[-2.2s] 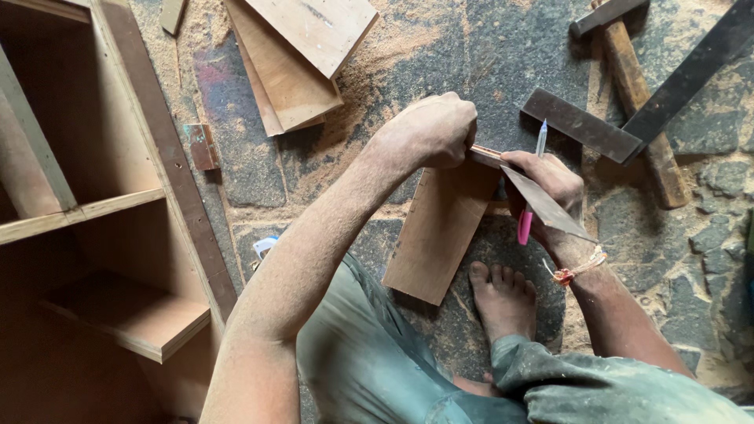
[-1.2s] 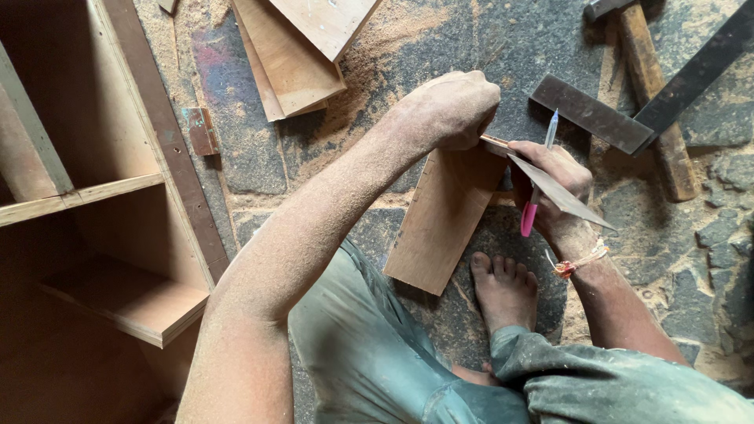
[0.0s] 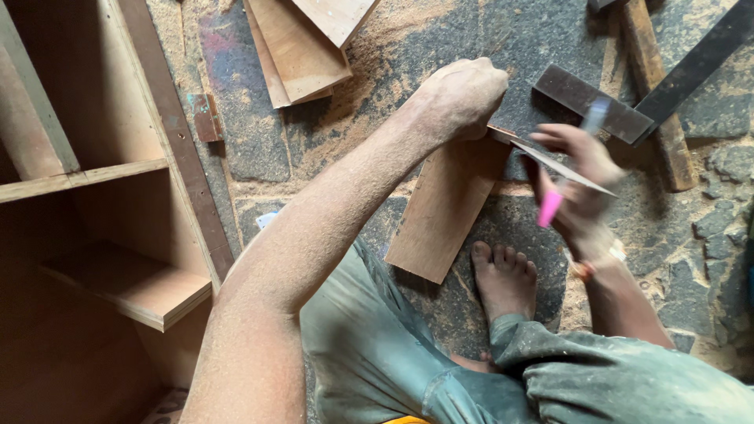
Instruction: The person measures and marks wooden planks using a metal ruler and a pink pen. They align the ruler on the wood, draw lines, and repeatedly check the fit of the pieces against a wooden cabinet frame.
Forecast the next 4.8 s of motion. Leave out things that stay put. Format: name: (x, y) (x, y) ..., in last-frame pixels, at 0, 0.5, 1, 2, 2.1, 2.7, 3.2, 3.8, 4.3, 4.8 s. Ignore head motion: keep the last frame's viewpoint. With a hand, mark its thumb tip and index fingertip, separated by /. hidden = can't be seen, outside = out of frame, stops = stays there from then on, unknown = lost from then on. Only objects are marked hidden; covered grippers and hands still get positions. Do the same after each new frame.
pen with pink cap: (571, 165) (498, 206) (529, 199) (555, 198) (550, 212) (477, 187) (521, 205) (482, 194) (600, 220) (628, 174)
metal try square: (548, 163) (554, 150) (563, 151) (562, 157) (562, 158) (567, 158) (568, 156) (570, 159) (563, 161) (621, 159)
plain brown plywood plank: (444, 210) (444, 210) (444, 210) (444, 210) (444, 210) (444, 210) (444, 210) (444, 210) (444, 210) (454, 196)
left hand: (472, 115)/(477, 114) (476, 111)/(483, 102) (476, 105)/(486, 101) (473, 110)/(483, 102) (472, 109)/(483, 102) (476, 107)/(486, 99) (478, 103)/(486, 99) (475, 113)/(482, 102) (475, 106)/(486, 99) (467, 158)/(420, 103)
right hand: (539, 143)/(547, 130) (478, 174)/(482, 162) (514, 163)/(514, 155) (542, 171)/(545, 168) (531, 176)/(534, 170) (463, 161)/(457, 150) (508, 175)/(507, 161) (472, 159)/(463, 152) (587, 185)/(583, 177) (607, 150)/(608, 147)

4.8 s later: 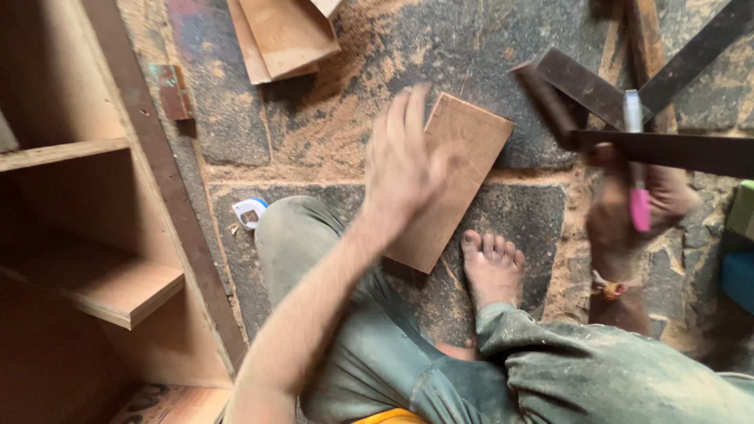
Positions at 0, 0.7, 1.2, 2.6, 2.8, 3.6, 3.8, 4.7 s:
pen with pink cap: (636, 163) (567, 155) (529, 119) (535, 128) stops
metal try square: (630, 146) (538, 144) (539, 178) (537, 175) (537, 177) stops
plain brown plywood plank: (450, 183) (434, 205) (421, 208) stops
left hand: (467, 142)/(421, 80) (445, 155)/(427, 107) (436, 117)/(453, 104) (458, 116)/(451, 102) (459, 116)/(447, 93) (458, 116)/(442, 103) (458, 116)/(443, 98) (457, 117)/(439, 104)
right hand: (616, 136)/(616, 134) (538, 145)/(543, 142) (513, 141)/(516, 121) (511, 147)/(512, 115) (510, 146)/(512, 114) (507, 143)/(509, 115) stops

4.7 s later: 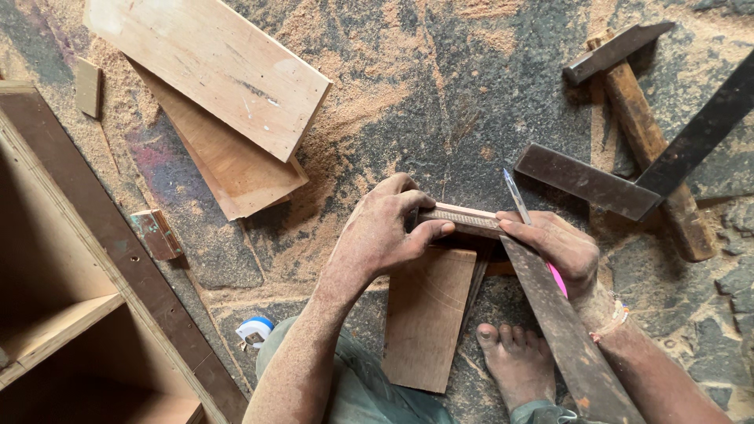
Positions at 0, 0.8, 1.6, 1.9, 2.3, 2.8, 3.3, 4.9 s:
pen with pink cap: (535, 233) (536, 230) (580, 235) (593, 344) (470, 268) (466, 263) (500, 272) (567, 282)
metal try square: (544, 297) (547, 294) (536, 227) (540, 215) (547, 208) (553, 209) (554, 209) hidden
left hand: (447, 228)/(427, 208) (450, 226)/(455, 196) (445, 205)/(466, 192) (452, 190)/(465, 187) (454, 186)/(456, 183) (458, 187)/(459, 177) (462, 188)/(461, 171) unknown
right hand: (506, 247)/(505, 221) (508, 245)/(507, 219) (552, 238)/(551, 222) (572, 318)/(570, 301) (462, 249)/(457, 245) (463, 245)/(458, 242) (486, 251)/(483, 245) (552, 267)/(547, 258)

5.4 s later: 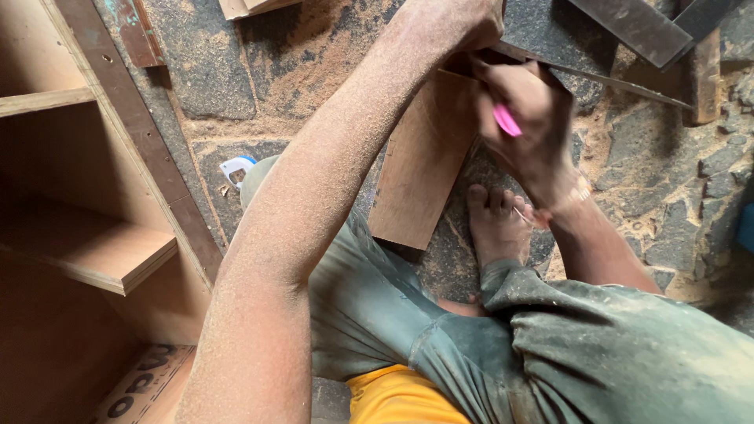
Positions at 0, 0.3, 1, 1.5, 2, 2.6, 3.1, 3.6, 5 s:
pen with pink cap: (500, 111) (640, 122) (752, 113) (705, 116) (502, 131) (556, 128) (532, 136) (521, 130) hidden
metal try square: hidden hidden (690, 112) (717, 50) stops
plain brown plywood plank: (424, 160) (424, 160) (429, 158) (452, 106) (461, 118) (189, 283) (167, 288) (156, 313) (156, 313)
plywood plank with black print: (499, 74) (499, 74) (499, 74) (499, 74) (344, 197) (192, 319) (187, 305) (148, 344) (148, 344)
right hand: (497, 89)/(488, 82) (617, 110)/(617, 96) (721, 101)/(722, 105) (639, 102)/(675, 95) (464, 144)/(493, 116) (521, 135)/(541, 129) (497, 142)/(518, 131) (494, 126)/(510, 110) outside

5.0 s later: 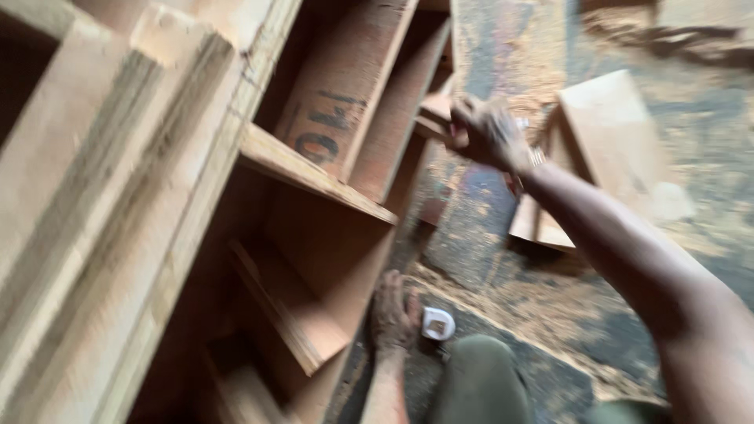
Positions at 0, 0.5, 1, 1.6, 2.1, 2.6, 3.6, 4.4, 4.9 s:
plywood plank with dark-streaked edge: (436, 112) (734, 402) (703, 377) (709, 380) (713, 381) (713, 381) (633, 345) (642, 349) (648, 349)
plywood plank with Gurjan lettering: (431, 127) outside (710, 367) (711, 374) outside outside (698, 367) (712, 370) outside
left hand: (414, 290)/(397, 273) (412, 275)/(397, 261) (696, 353)/(645, 303) (691, 354)/(653, 331) (689, 338)/(665, 328) outside (660, 360)/(626, 322) (694, 373)/(633, 313) (698, 370)/(637, 306)
right hand: (450, 137)/(463, 116) outside outside outside outside outside outside/(717, 419) outside outside

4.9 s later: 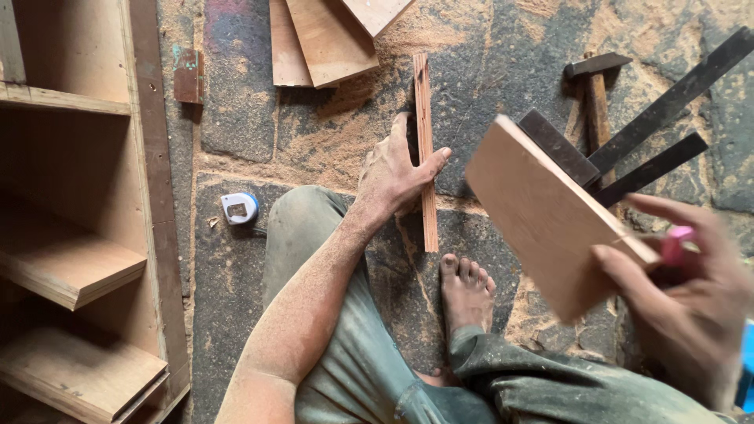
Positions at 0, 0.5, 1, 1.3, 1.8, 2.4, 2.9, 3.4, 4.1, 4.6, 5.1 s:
pen with pink cap: (674, 245) (651, 29) (578, 86) (533, 72) (521, 173) (546, 175) (574, 186) (578, 187) (606, 181) (614, 179) (620, 182)
plywood plank with dark-streaked edge: (425, 153) (428, 153) (427, 152) (428, 153) (431, 151) (429, 150) (423, 151) (421, 152) (414, 154) (431, 151) (428, 132)
plywood plank with Gurjan lettering: (554, 218) (546, 121) (528, 99) (504, 125) (499, 136) (495, 145) (514, 154) (512, 157) (525, 167) (538, 169) (544, 176)
left hand: (446, 153)/(405, 115) (450, 151)/(413, 117) (447, 152)/(410, 117) (448, 152)/(413, 119) (450, 152)/(412, 118) (445, 152)/(411, 120) (438, 153)/(409, 124) (438, 155)/(403, 121) (436, 152)/(385, 110) (449, 158)/(402, 99) (501, 196)/(524, 172)
right hand: (601, 250)/(638, 200) (593, 62)/(624, 23) (549, 76)/(597, 36) (520, 73)/(562, 15) (494, 163)/(515, 137) (510, 165)/(514, 150) (542, 177)/(534, 158) (543, 178)/(536, 157) (565, 176)/(550, 158) (583, 173)/(557, 154) (592, 175)/(567, 165)

